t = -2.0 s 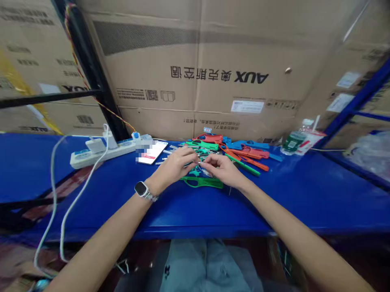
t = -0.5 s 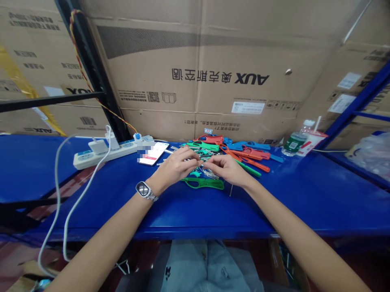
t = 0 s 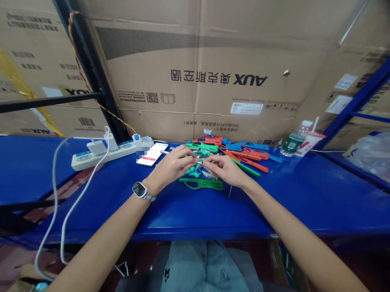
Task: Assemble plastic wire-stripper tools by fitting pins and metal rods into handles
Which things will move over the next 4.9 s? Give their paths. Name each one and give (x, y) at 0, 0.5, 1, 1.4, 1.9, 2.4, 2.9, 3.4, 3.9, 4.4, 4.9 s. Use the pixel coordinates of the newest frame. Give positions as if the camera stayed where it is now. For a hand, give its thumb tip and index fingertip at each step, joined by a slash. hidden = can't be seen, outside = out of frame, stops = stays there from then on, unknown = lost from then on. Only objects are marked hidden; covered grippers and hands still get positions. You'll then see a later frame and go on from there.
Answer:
left hand: (197, 162)/(196, 165) (199, 164)/(196, 168) (197, 163)/(197, 166) (198, 164)/(199, 164) (200, 167)/(202, 166) (203, 167)/(206, 168) (202, 168)/(202, 174) (203, 169)/(201, 177) (202, 167)/(207, 164) (204, 166)/(210, 161) (203, 166)/(210, 161)
right hand: (202, 164)/(203, 170) (200, 166)/(204, 170) (201, 164)/(204, 171) (201, 163)/(204, 170) (202, 168)/(204, 170) (204, 166)/(205, 170) (206, 165)/(205, 169) (205, 167)/(205, 172) (205, 164)/(207, 171) (205, 163)/(207, 169) (207, 161)/(211, 170)

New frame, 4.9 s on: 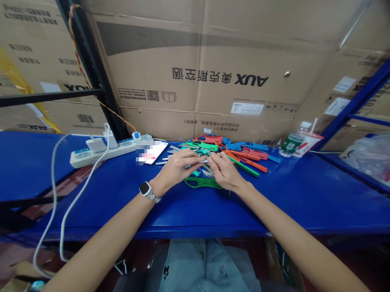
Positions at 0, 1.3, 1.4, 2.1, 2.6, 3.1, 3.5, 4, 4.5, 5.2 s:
left hand: (204, 164)/(210, 160) (205, 165)/(209, 161) (206, 165)/(210, 161) (206, 166)/(208, 164) (204, 163)/(206, 163) (204, 165)/(207, 160) (203, 165)/(208, 158) (202, 165)/(205, 164) (198, 162)/(201, 163) (202, 166)/(201, 166)
right hand: (208, 160)/(212, 168) (208, 162)/(206, 167) (209, 162)/(208, 168) (208, 164)/(207, 170) (207, 160)/(210, 170) (203, 159)/(211, 168) (206, 164)/(207, 167) (204, 165)/(206, 168) (214, 173)/(211, 170) (202, 171)/(204, 166)

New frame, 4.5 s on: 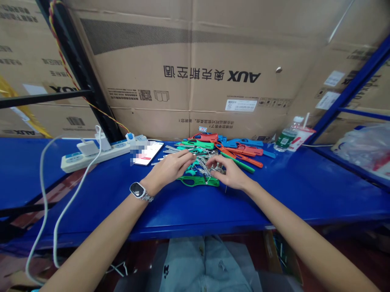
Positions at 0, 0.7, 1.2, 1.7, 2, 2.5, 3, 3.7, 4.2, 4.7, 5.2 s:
silver metal rod: (192, 161) (190, 164) (189, 166) (191, 164) (191, 164) (194, 162) (189, 164) (177, 169) (169, 172) (161, 175) (162, 175)
left hand: (193, 161)/(196, 162) (197, 165)/(196, 165) (199, 168)/(194, 167) (199, 164)/(193, 167) (200, 166)/(198, 164) (198, 165)/(201, 158) (196, 165)/(196, 163) (184, 169)/(181, 170) (191, 178)/(193, 175) (196, 181)/(201, 181) (196, 181)/(197, 182)
right hand: (210, 171)/(207, 168) (197, 169)/(199, 165) (199, 165)/(201, 170) (196, 159)/(204, 167) (205, 152)/(204, 164) (208, 169)/(208, 165) (210, 181)/(218, 178) (203, 180)/(206, 181) (201, 181)/(203, 183) (204, 179)/(203, 183) (204, 188)/(201, 182)

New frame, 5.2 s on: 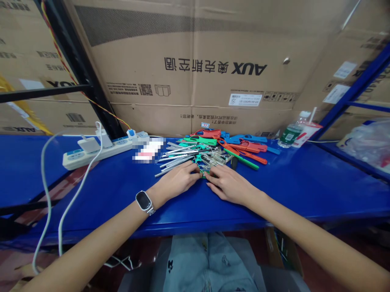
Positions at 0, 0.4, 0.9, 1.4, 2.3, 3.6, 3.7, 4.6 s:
right hand: (207, 185)/(204, 179) (207, 185)/(204, 180) (214, 171)/(213, 168) (211, 174)/(214, 173) (212, 171)/(209, 164) (210, 177)/(203, 176) (210, 178)/(203, 177) (210, 176)/(201, 173)

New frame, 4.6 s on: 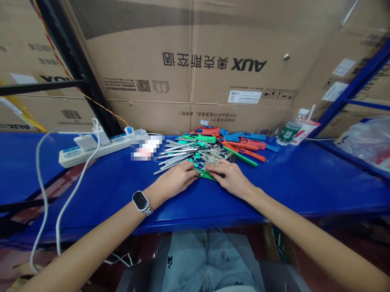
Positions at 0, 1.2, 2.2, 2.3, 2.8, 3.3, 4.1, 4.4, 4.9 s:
left hand: (197, 177)/(199, 177) (196, 174)/(196, 174) (196, 176)/(196, 178) (196, 176)/(196, 178) (195, 176)/(195, 178) (196, 176)/(195, 178) (202, 176)/(203, 169) (204, 177)/(205, 168) (195, 172)/(197, 166)
right hand: (210, 173)/(200, 170) (207, 173)/(199, 171) (206, 174)/(198, 174) (206, 174)/(198, 172) (205, 174)/(197, 173) (205, 180)/(198, 175) (210, 178)/(202, 174) (215, 176)/(206, 173) (201, 171)/(199, 166)

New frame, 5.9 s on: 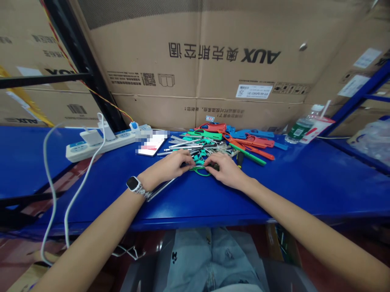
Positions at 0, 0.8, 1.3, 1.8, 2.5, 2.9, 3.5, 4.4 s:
left hand: (194, 166)/(195, 169) (201, 168)/(202, 169) (198, 166)/(199, 170) (202, 165)/(203, 168) (203, 166)/(203, 168) (202, 167)/(203, 170) (193, 170)/(198, 173) (205, 166)/(203, 170)
right hand: (206, 167)/(204, 168) (206, 169)/(203, 171) (207, 166)/(205, 168) (208, 166)/(205, 169) (209, 167)/(206, 168) (209, 166)/(207, 171) (209, 169)/(210, 173) (212, 174)/(205, 168)

